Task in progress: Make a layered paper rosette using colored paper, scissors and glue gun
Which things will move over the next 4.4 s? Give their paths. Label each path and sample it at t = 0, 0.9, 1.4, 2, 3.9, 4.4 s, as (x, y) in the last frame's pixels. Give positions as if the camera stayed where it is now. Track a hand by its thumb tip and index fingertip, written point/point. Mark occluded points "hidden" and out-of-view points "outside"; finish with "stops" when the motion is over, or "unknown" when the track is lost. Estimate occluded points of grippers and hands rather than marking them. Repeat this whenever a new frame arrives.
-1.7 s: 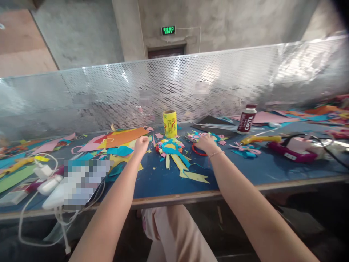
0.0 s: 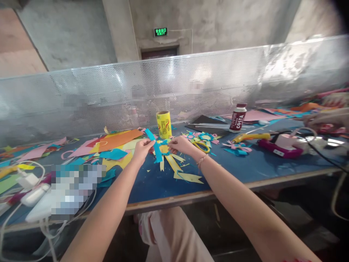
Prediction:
blue paper strip: (154, 145) (159, 151) (159, 150) (159, 150) (155, 150) (154, 152)
yellow hot glue gun: (253, 137) (253, 137) (253, 137) (253, 137) (251, 103) (211, 113)
right hand: (168, 146)/(170, 149) (162, 144)/(160, 146) (164, 142)/(162, 145) (172, 136)/(170, 139) (259, 116)/(261, 117) (203, 124)/(207, 128)

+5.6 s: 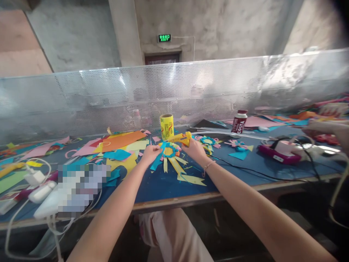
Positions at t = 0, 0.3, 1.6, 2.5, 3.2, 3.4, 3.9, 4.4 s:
blue paper strip: (158, 158) (157, 158) (155, 151) (156, 153) (161, 147) (166, 145) (169, 149) (170, 150)
yellow hot glue gun: (182, 138) (182, 138) (201, 132) (191, 142) (196, 145) stops
left hand: (163, 149)/(160, 155) (163, 149)/(161, 154) (159, 146)/(158, 145) (160, 146)/(158, 145) (164, 146)/(160, 147) (167, 149)/(164, 148) (167, 149)/(168, 149) (166, 151)/(169, 148)
right hand: (181, 145)/(185, 143) (182, 145)/(185, 143) (203, 138)/(203, 138) (196, 143)/(196, 141) (165, 155)/(163, 157) (168, 147)/(173, 151) (170, 145)/(174, 153) (171, 145)/(175, 152)

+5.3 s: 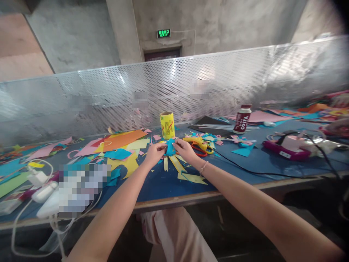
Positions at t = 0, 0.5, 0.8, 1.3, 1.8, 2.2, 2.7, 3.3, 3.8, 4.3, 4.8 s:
right hand: (173, 143)/(178, 148) (171, 145)/(176, 149) (171, 145)/(177, 150) (170, 144)/(178, 150) (171, 143)/(177, 147) (170, 144)/(176, 147) (172, 145)/(171, 146) (171, 147)/(170, 143) stops

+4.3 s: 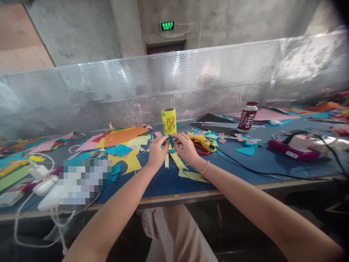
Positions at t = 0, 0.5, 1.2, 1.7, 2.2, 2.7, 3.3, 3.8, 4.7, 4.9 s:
blue paper strip: (171, 141) (171, 141) (169, 141) (168, 141) (161, 140) stops
yellow hot glue gun: (201, 140) (201, 140) (201, 140) (201, 140) (195, 137) (188, 135) (179, 132) (179, 131) (176, 133) (176, 134)
left hand: (168, 140)/(170, 137) (168, 141)/(170, 138) (166, 142)/(170, 136) (166, 141)/(169, 137) (158, 141)/(160, 137) (154, 139)/(160, 135) (156, 141)/(160, 135) (156, 141)/(158, 137) (159, 140)/(161, 138) (159, 140)/(161, 139)
right hand: (174, 141)/(169, 138) (173, 145)/(170, 138) (172, 145)/(170, 138) (172, 144)/(169, 138) (194, 136)/(198, 133) unknown

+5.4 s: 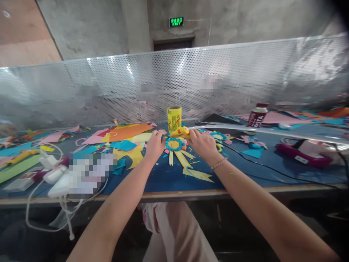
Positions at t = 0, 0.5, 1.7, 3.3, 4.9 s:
blue paper strip: (164, 138) (163, 138) (169, 137) (179, 144) (163, 136)
yellow hot glue gun: (181, 132) (182, 132) (201, 137) (211, 143) (200, 140)
right hand: (189, 138)/(189, 133) (191, 137)/(190, 132) (204, 139)/(205, 138) (182, 139)/(183, 134) (199, 143)/(202, 143)

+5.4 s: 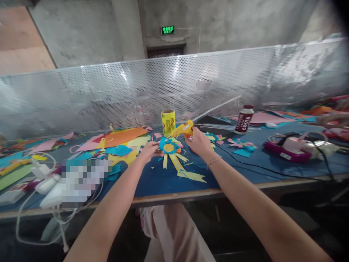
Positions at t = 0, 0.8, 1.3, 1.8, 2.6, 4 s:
blue paper strip: (162, 143) (164, 144) (163, 143) (159, 139) (157, 136) (166, 140)
yellow hot glue gun: (184, 129) (181, 130) (183, 129) (202, 137) (203, 142) (203, 142)
left hand: (164, 147)/(164, 147) (166, 148)/(166, 148) (164, 146)/(163, 146) (162, 143)/(161, 141) (161, 136)/(160, 137) (165, 143)/(168, 143)
right hand: (186, 136)/(190, 131) (186, 135)/(187, 132) (187, 135)/(190, 131) (200, 138)/(206, 136) (163, 135)/(166, 138) (165, 136)/(168, 138)

